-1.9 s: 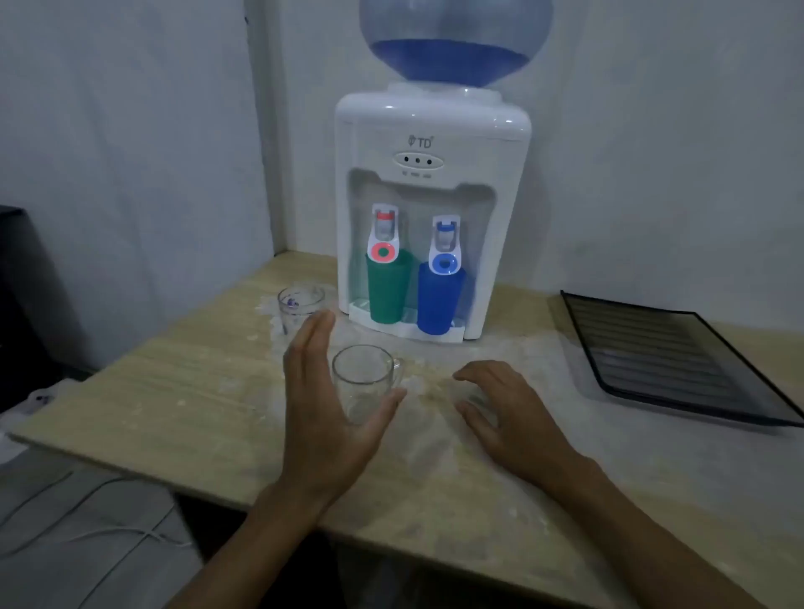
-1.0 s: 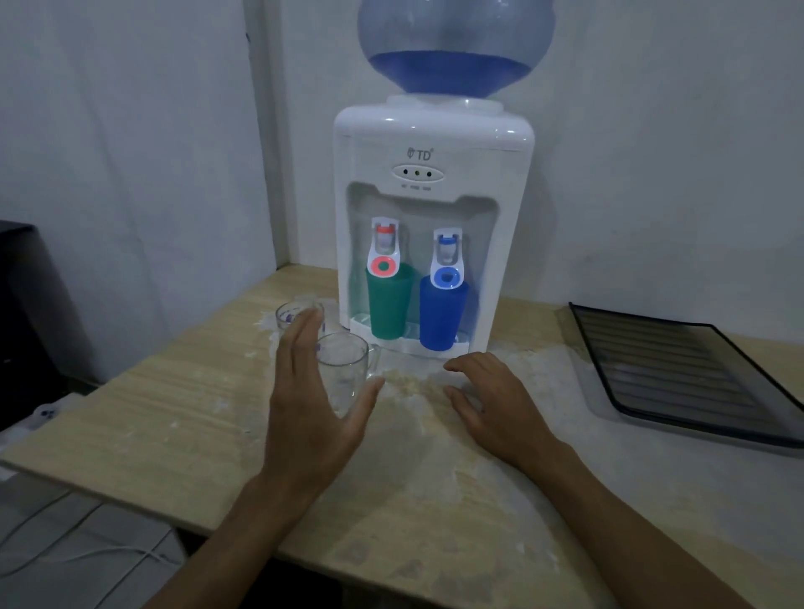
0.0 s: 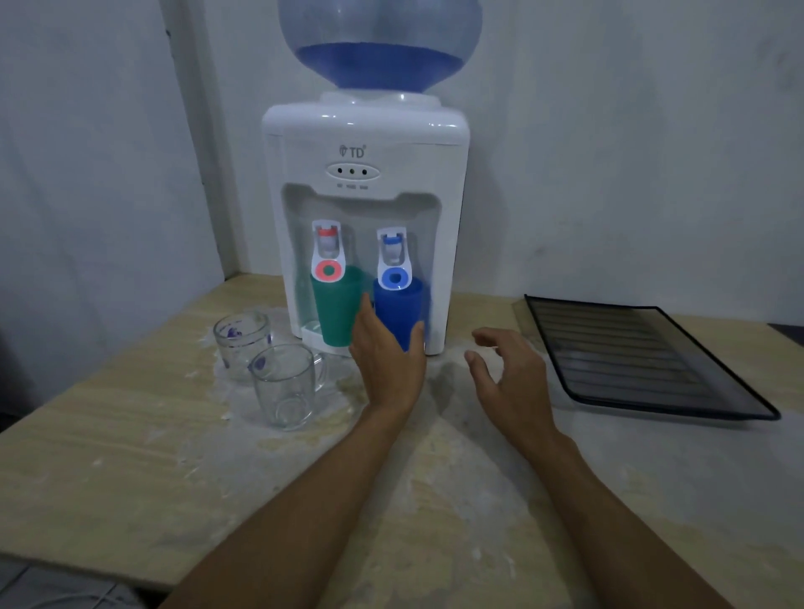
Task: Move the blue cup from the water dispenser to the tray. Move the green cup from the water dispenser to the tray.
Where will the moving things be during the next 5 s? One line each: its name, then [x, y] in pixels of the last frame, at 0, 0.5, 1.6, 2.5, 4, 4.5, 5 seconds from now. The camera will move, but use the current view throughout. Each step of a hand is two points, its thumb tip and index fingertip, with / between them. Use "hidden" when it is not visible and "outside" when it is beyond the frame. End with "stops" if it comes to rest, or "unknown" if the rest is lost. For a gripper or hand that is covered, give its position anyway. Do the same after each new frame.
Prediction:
blue plastic cup: [401, 313] [417, 336] [476, 327] [630, 278] [624, 294] [633, 300] [633, 300]
left hand: [419, 323]/[369, 295] [441, 339]/[408, 331] [462, 324]/[438, 305] [498, 373]/[472, 343] [497, 377]/[477, 348] [444, 339]/[445, 329] [425, 322]/[423, 314]
right hand: [473, 353]/[476, 335] [477, 350]/[480, 331] [498, 335]/[499, 313] [624, 267]/[663, 261] [594, 283]/[636, 266] [464, 336]/[480, 308] [450, 350]/[463, 325]

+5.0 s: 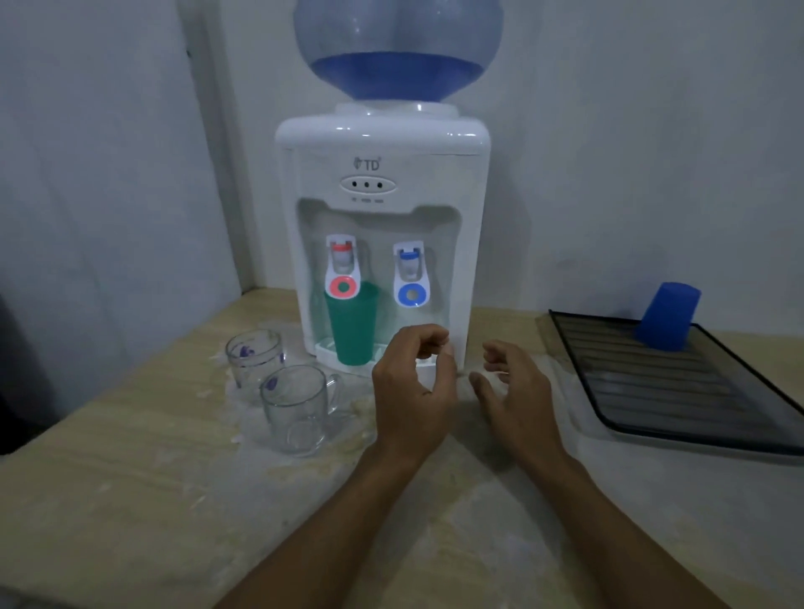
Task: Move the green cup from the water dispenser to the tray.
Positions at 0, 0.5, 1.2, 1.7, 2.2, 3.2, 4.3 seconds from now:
green plastic cup: [353, 325] [353, 325] [352, 328] [353, 363] [430, 350] [559, 321] [604, 309]
left hand: [445, 343]/[442, 335] [359, 262]/[306, 234] [381, 304]/[339, 262] [371, 332]/[320, 291] [452, 340]/[391, 269] [550, 312]/[516, 294] [552, 373]/[541, 363]
right hand: [471, 372]/[485, 344] [469, 383]/[473, 354] [473, 383]/[477, 353] [471, 383]/[475, 351] [483, 362]/[484, 346] [585, 323]/[566, 308] [593, 304]/[632, 274]

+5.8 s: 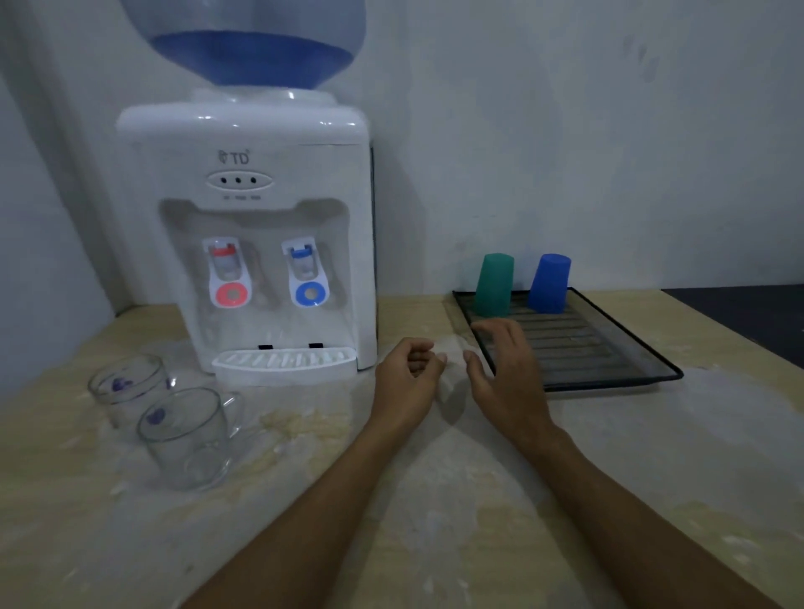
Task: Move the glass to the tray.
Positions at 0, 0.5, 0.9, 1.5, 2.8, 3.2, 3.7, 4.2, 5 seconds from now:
clear glass mug: [188, 438] [188, 438] [188, 438] [195, 430] [486, 287] [491, 299] [509, 297] [551, 296] [578, 302]
left hand: [439, 351]/[433, 343] [365, 375]/[355, 349] [158, 412]/[119, 390] [241, 433]/[169, 389] [523, 299]/[473, 249] [510, 285]/[475, 275] [527, 295]/[491, 278] [455, 302]/[469, 327] [472, 341]/[468, 350]
right hand: [468, 354]/[475, 326] [422, 363]/[419, 340] [297, 411]/[283, 387] [312, 415]/[304, 387] [504, 333]/[514, 299] [501, 321]/[505, 302] [536, 309]/[515, 300] [575, 298]/[561, 300] [566, 294]/[602, 277]

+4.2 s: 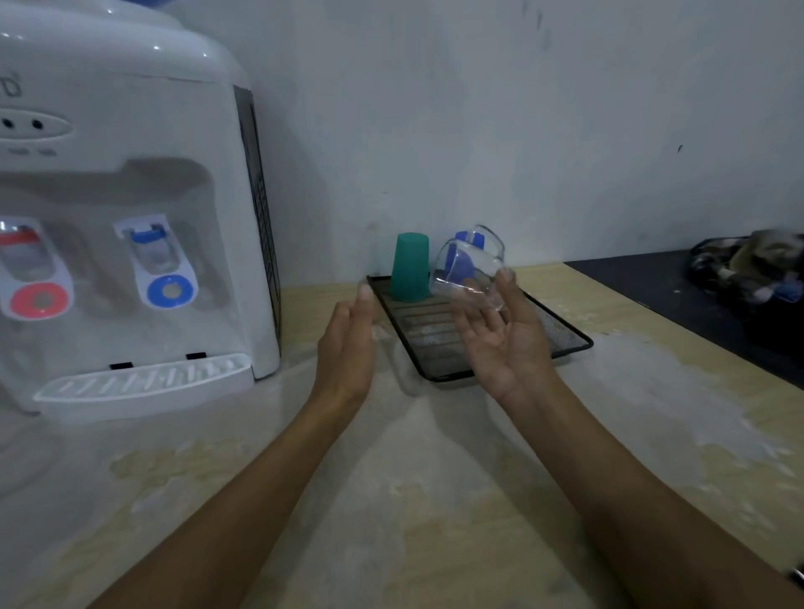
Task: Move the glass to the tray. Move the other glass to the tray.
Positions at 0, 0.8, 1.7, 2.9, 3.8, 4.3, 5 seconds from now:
clear glass mug: [469, 272] [494, 278] [487, 283] stops
left hand: [363, 287]/[383, 315] [388, 330]/[385, 340] [383, 329]/[383, 338] [380, 333]/[380, 339] [335, 343]/[332, 329] [110, 416]/[101, 391] outside
right hand: [493, 274]/[479, 277] [483, 270]/[515, 250] [472, 277]/[501, 261] [400, 327]/[421, 290] [373, 363]/[379, 326] [264, 420]/[256, 391] [177, 441]/[172, 414]

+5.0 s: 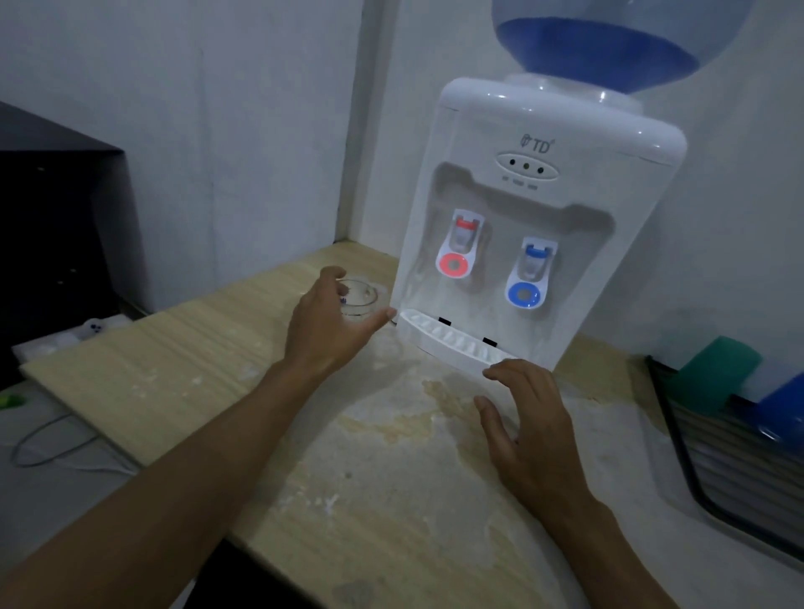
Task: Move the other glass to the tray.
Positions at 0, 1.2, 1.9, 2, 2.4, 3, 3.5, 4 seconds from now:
glass mug with purple hearts: [354, 308] [488, 369] [703, 359] [731, 365] [756, 394] outside [744, 423] [730, 420]
left hand: [393, 308]/[343, 269] [564, 411]/[535, 339] [799, 370]/[751, 307] outside/[777, 316] [786, 404]/[746, 365] [696, 461]/[673, 417] [698, 461]/[668, 437] [698, 465]/[666, 447]
right hand: [485, 398]/[488, 378] [603, 430]/[601, 411] [762, 406]/[705, 375] [787, 407]/[735, 376] outside/[771, 384] outside [724, 418]/[755, 409] [709, 408]/[754, 406]

